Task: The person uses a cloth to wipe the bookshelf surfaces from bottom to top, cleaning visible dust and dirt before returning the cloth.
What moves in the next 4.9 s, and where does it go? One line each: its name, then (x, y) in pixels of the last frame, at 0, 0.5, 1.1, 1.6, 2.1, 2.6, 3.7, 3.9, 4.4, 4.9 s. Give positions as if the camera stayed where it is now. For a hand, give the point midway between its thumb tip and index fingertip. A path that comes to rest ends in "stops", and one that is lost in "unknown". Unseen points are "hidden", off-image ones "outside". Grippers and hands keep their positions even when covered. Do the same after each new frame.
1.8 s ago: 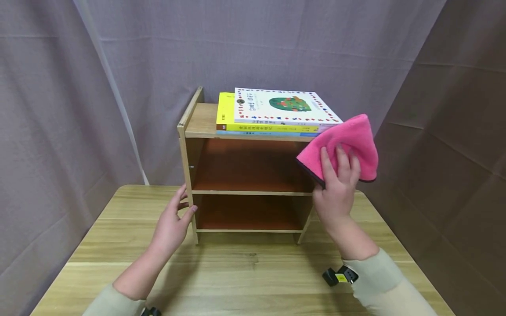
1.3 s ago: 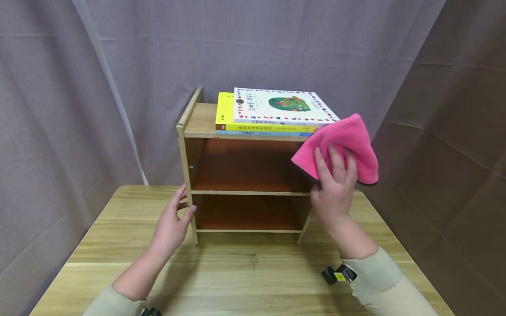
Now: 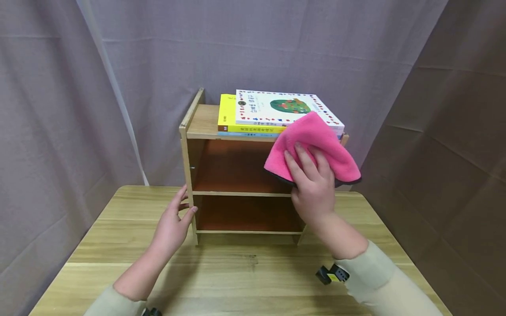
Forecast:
pink cleaning cloth: (311, 150) (298, 150) (279, 148) (260, 148) (240, 147) (222, 146) (205, 153) (205, 157) (205, 167) (208, 174)
right hand: (301, 163) (287, 163) (266, 162) (248, 162) (228, 162) (211, 161) (195, 168) (196, 172) (197, 182) (202, 190)

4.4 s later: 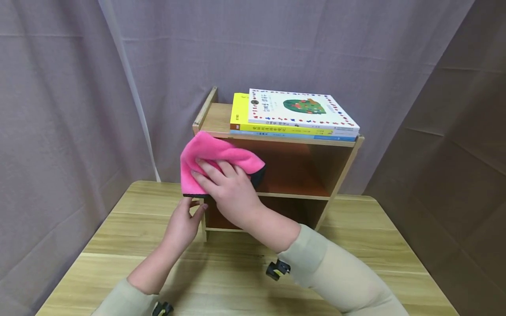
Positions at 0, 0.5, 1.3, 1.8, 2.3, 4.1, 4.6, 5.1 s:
pink cleaning cloth: (217, 165) (219, 172) (223, 179) (226, 180) (226, 179) (197, 181) (175, 153) (179, 103)
right hand: (208, 179) (213, 188) (222, 193) (227, 195) (230, 191) (210, 195) (189, 168) (191, 114)

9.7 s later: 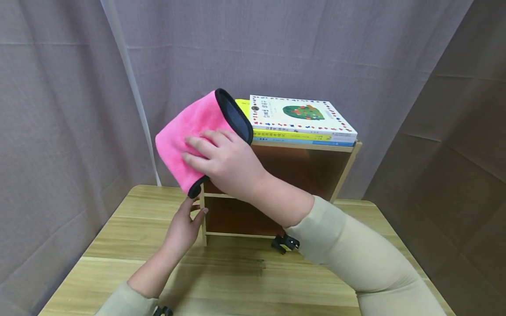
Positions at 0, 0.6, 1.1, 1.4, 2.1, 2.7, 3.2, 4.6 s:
pink cleaning cloth: (201, 140) (202, 149) (206, 171) (215, 189) (245, 224) (270, 244) (283, 256) (282, 267)
right hand: (199, 157) (202, 170) (212, 198) (222, 208) (256, 232) (283, 249) (296, 255) (295, 267)

